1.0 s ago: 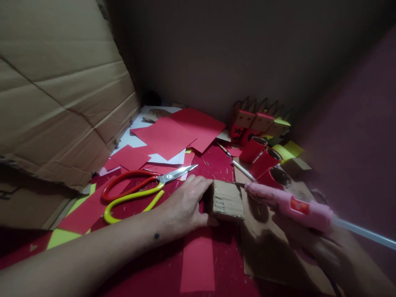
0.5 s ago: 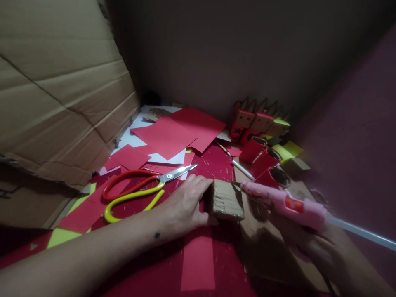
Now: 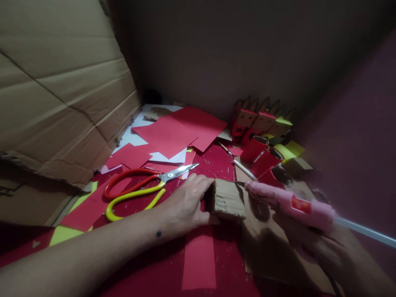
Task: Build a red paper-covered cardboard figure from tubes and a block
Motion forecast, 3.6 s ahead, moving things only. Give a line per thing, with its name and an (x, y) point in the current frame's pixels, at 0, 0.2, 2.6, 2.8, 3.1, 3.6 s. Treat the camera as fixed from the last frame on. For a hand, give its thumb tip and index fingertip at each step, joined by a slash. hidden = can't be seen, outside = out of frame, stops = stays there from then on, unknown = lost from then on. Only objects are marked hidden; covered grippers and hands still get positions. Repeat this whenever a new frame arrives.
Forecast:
pink hot glue gun: (301, 209) (298, 208) (289, 203) (288, 203) (285, 203) (280, 204)
right hand: (285, 212)/(261, 193) (277, 212)/(259, 190) (269, 208)/(251, 185) (267, 210)/(249, 185) unknown

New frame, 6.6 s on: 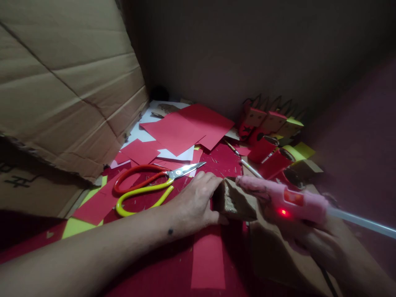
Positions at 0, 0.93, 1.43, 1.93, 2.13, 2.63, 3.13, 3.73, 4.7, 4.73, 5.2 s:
pink hot glue gun: (293, 202) (314, 215) (321, 219) (347, 230) stops
red paper sheet: (175, 133) (175, 133) (175, 133) (175, 133) (175, 133) (175, 133) (188, 139) (224, 157) (225, 174) (225, 174) (219, 174)
left hand: (231, 222)/(228, 195) (229, 218)/(228, 190) (229, 217)/(230, 190) (205, 179)/(207, 155) (176, 141)/(175, 133) (164, 129)/(152, 118) unknown

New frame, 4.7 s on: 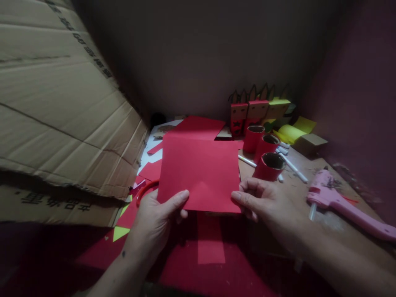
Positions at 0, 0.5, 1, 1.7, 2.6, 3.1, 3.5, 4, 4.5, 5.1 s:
red paper sheet: (200, 175) (198, 175) (199, 178) (198, 181) (203, 183) (199, 183) (201, 184) (200, 184) (195, 189) (191, 190)
left hand: (187, 191)/(184, 197) (188, 191)/(183, 200) (189, 193)/(184, 196) (189, 196)/(183, 190) (218, 224)/(223, 193) (223, 220)/(223, 192) (223, 216)/(221, 191) (212, 218)/(213, 189) (182, 239)/(179, 210) (168, 241)/(159, 217)
right hand: (229, 191)/(241, 203) (227, 191)/(240, 204) (226, 193)/(239, 202) (225, 193)/(236, 202) (227, 191)/(237, 193) (228, 194)/(228, 188) (234, 190)/(232, 174) (213, 243)/(213, 189) (204, 248)/(204, 186) (198, 247)/(194, 191)

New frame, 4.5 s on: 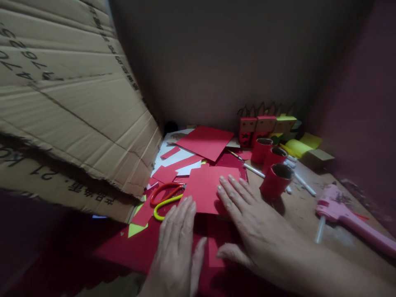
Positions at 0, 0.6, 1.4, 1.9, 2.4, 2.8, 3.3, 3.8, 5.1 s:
small cardboard block: hidden hidden hidden (223, 220) (226, 198) (223, 194) (247, 182) (244, 180) (233, 223)
red paper sheet: (212, 190) (210, 191) (208, 192) (205, 196) (203, 188) (200, 187) (209, 162) (207, 183) (202, 196)
left hand: (196, 237)/(197, 207) (181, 239)/(177, 214) (180, 237)/(175, 213) (176, 233)/(165, 211) (219, 225)/(215, 196) (223, 201)/(223, 182) (208, 200)/(192, 174) (190, 185)/(194, 177) (195, 195)/(200, 176)
right hand: (217, 248)/(217, 190) (210, 248)/(207, 195) (217, 246)/(205, 202) (229, 219)/(233, 178) (236, 199)/(236, 165) (236, 220)/(251, 168) (252, 200)/(258, 161) (260, 183)/(243, 162) (250, 213)/(236, 194)

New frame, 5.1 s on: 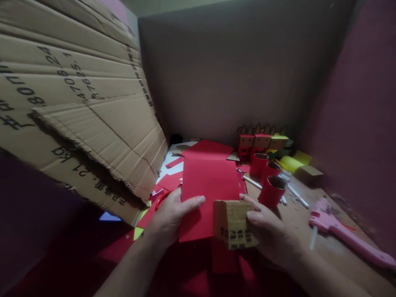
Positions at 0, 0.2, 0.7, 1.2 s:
small cardboard block: (236, 223) (239, 210) (228, 212) (232, 205)
red paper sheet: (209, 199) (220, 180) (217, 177) (220, 176)
left hand: (204, 196)/(207, 182) (198, 196)/(206, 180) (228, 224)/(219, 206) (212, 229)/(213, 203)
right hand: (250, 213)/(237, 198) (255, 204)/(245, 194) (236, 217)/(227, 188) (239, 202)/(230, 181)

